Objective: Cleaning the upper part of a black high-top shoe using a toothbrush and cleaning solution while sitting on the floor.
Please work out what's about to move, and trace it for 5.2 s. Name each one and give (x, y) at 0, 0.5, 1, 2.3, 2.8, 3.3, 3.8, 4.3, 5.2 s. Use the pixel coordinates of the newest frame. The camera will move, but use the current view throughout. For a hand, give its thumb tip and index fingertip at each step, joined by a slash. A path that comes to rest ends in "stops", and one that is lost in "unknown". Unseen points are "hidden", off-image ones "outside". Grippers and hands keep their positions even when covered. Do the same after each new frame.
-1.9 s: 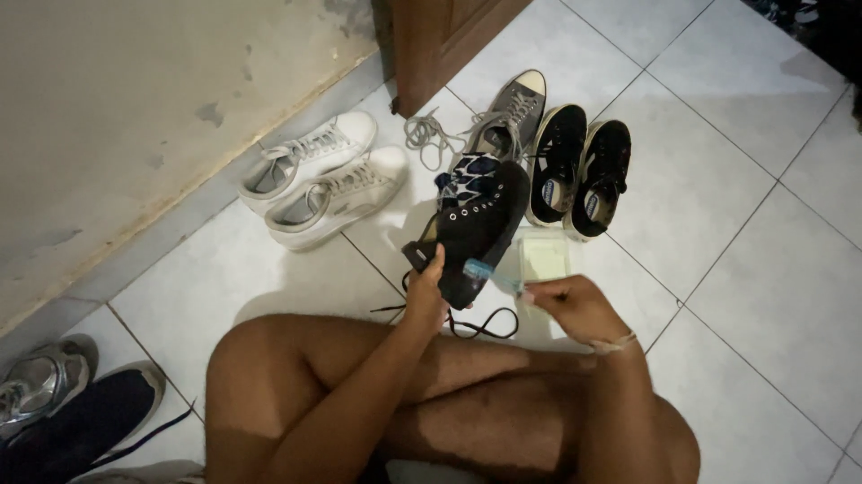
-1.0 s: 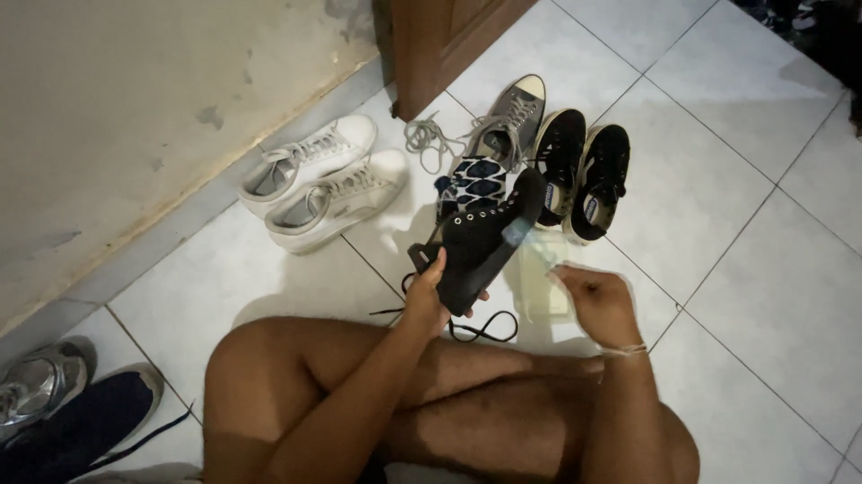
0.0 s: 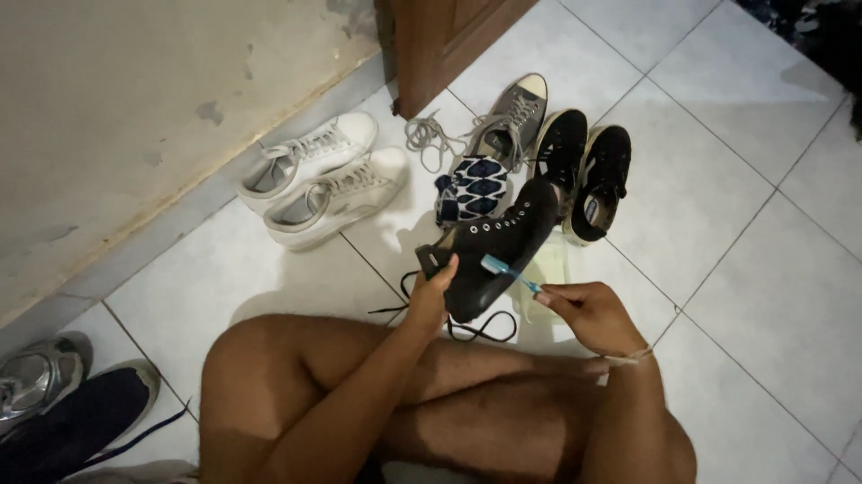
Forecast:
black high-top shoe: (490, 251) (484, 225) (459, 217) (471, 218) stops
blue toothbrush: (520, 280) (524, 269) (497, 257) (500, 270) (503, 269) (505, 258) (505, 254) (509, 249) (509, 256)
left hand: (450, 260)/(452, 261) (463, 245)/(460, 239) (464, 258)/(449, 247) (466, 263)/(444, 246) (466, 268)/(443, 252) (464, 266)/(452, 261) (465, 264)/(455, 260) (471, 264)/(457, 262) (455, 255)/(454, 257)
right hand: (544, 292)/(536, 288) (540, 285)/(534, 285) (505, 287)/(499, 296) (507, 296)/(502, 308) (511, 296)/(503, 307) (506, 287)/(504, 288) (509, 278)/(503, 290) (511, 275)/(515, 272) (513, 280)/(514, 288)

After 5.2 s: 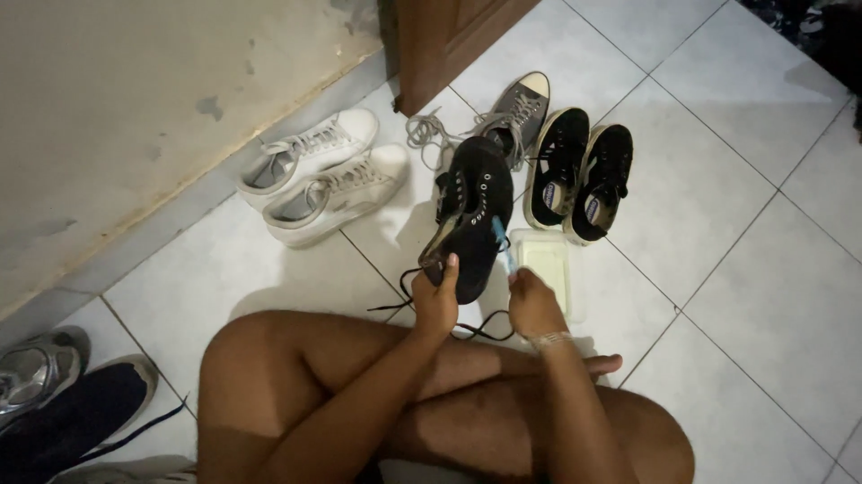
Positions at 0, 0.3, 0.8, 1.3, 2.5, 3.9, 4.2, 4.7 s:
black high-top shoe: (473, 218) (469, 217) (462, 222) (454, 219) (482, 240) (475, 236) stops
blue toothbrush: (508, 251) (500, 274) (497, 285) (479, 277) (534, 238) (542, 237) (541, 236) (523, 255)
left hand: (453, 250)/(452, 252) (449, 251)/(449, 257) (435, 237)/(436, 242) (429, 231)/(450, 238) (457, 241)/(472, 254) (442, 239)/(465, 251) stops
right hand: (511, 275)/(512, 283) (513, 299)/(507, 310) (523, 304)/(514, 313) (509, 289)/(498, 281) (557, 265)/(553, 260) (561, 265)/(556, 259) (561, 264)/(556, 257) (548, 274)/(538, 266)

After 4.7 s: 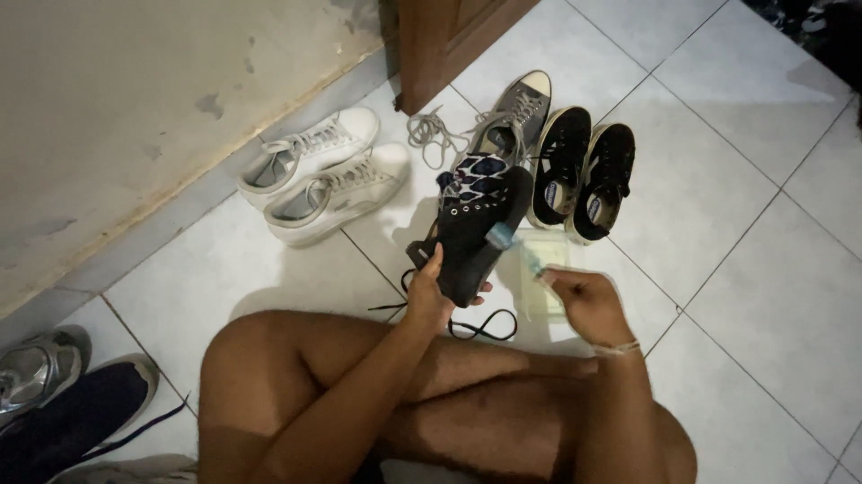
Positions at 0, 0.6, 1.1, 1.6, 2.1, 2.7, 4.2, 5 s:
blue toothbrush: (525, 257) (544, 237) (505, 280) (511, 275) (530, 247) (529, 254) (486, 299) (522, 260)
right hand: (551, 277)/(541, 268) (565, 263)/(559, 256) (536, 297)/(523, 285) (536, 292)/(521, 282) (550, 272)/(543, 266) (555, 280)/(543, 268) (513, 306)/(506, 291) (546, 278)/(537, 265)

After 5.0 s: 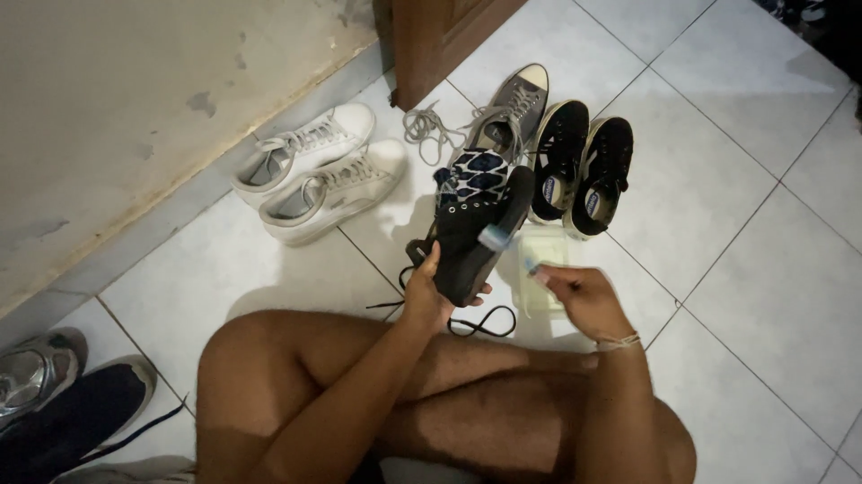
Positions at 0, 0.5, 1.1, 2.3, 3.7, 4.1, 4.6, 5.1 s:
blue toothbrush: (520, 257) (532, 246) (515, 270) (515, 259) (509, 269) (540, 244) (538, 253) (523, 284)
left hand: (439, 240)/(474, 254) (444, 239)/(473, 252) (453, 251)/(468, 257) (447, 246)/(472, 251) (447, 253)/(471, 257) (452, 254)/(477, 259) (460, 262)/(471, 259) (462, 269)/(458, 253)
right hand: (545, 275)/(536, 262) (552, 266)/(544, 257) (541, 287)/(535, 275) (533, 277)/(529, 265) (535, 288)/(522, 280) (560, 271)/(553, 262) (559, 275)/(552, 265) (553, 302)/(541, 291)

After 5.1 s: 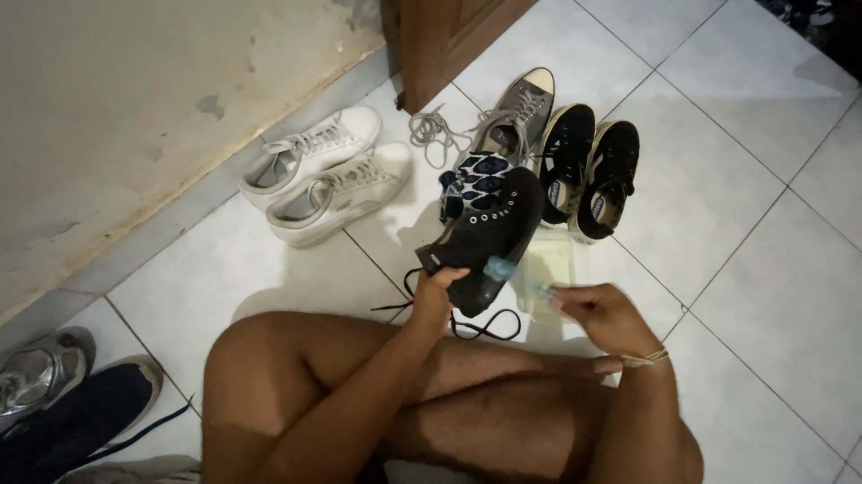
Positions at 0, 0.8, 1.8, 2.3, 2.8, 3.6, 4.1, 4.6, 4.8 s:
black high-top shoe: (486, 243) (470, 229) (530, 210) (552, 248) (484, 263) (436, 294) (454, 274) (513, 209) (475, 230)
blue toothbrush: (529, 285) (512, 277) (563, 235) (541, 231) (522, 228) (569, 258) (499, 260) (573, 250) (456, 310)
left hand: (468, 270)/(465, 254) (453, 246)/(458, 255) (500, 284)/(502, 241) (499, 336)/(501, 249) (444, 251)/(450, 224) (436, 242)/(483, 235) (426, 237)/(465, 234) (496, 253)/(476, 212) (457, 249)/(474, 246)
right hand: (560, 304)/(547, 292) (536, 299)/(527, 288) (531, 261)/(544, 245) (560, 291)/(561, 290) (518, 330)/(510, 264) (546, 293)/(523, 269) (487, 306)/(475, 278) (500, 267)/(543, 243) (485, 288)/(484, 264)

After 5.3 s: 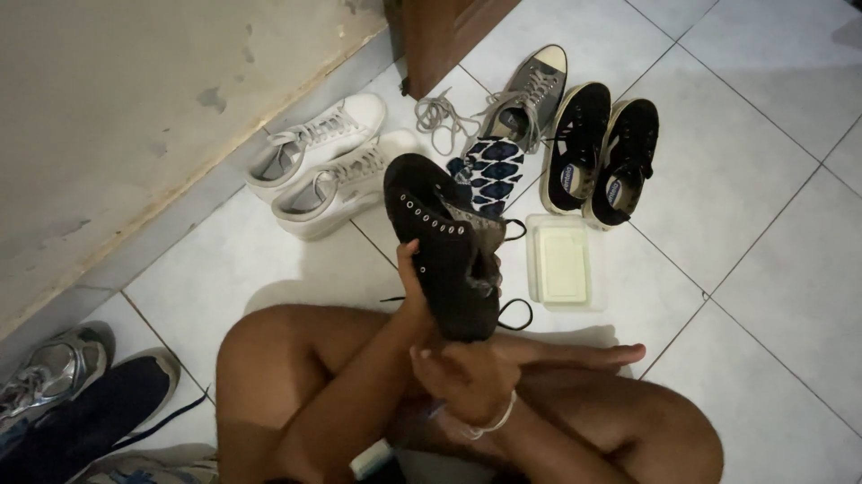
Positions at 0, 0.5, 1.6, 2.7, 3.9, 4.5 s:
black high-top shoe: (442, 246) (463, 235) (470, 230) (461, 214) (516, 241) (535, 238)
blue toothbrush: (404, 434) (550, 309) (462, 376) (556, 257) (591, 234) (662, 228)
left hand: (416, 241)/(491, 235) (457, 256)/(488, 244) (456, 229)/(440, 194) (461, 225)/(427, 206) (508, 306)/(475, 218) (511, 308)/(490, 209)
right hand: (421, 350)/(453, 381) (496, 287)/(522, 268) (482, 303)/(472, 316) (501, 305)/(512, 270) (530, 264)/(553, 248) (584, 247)/(601, 259)

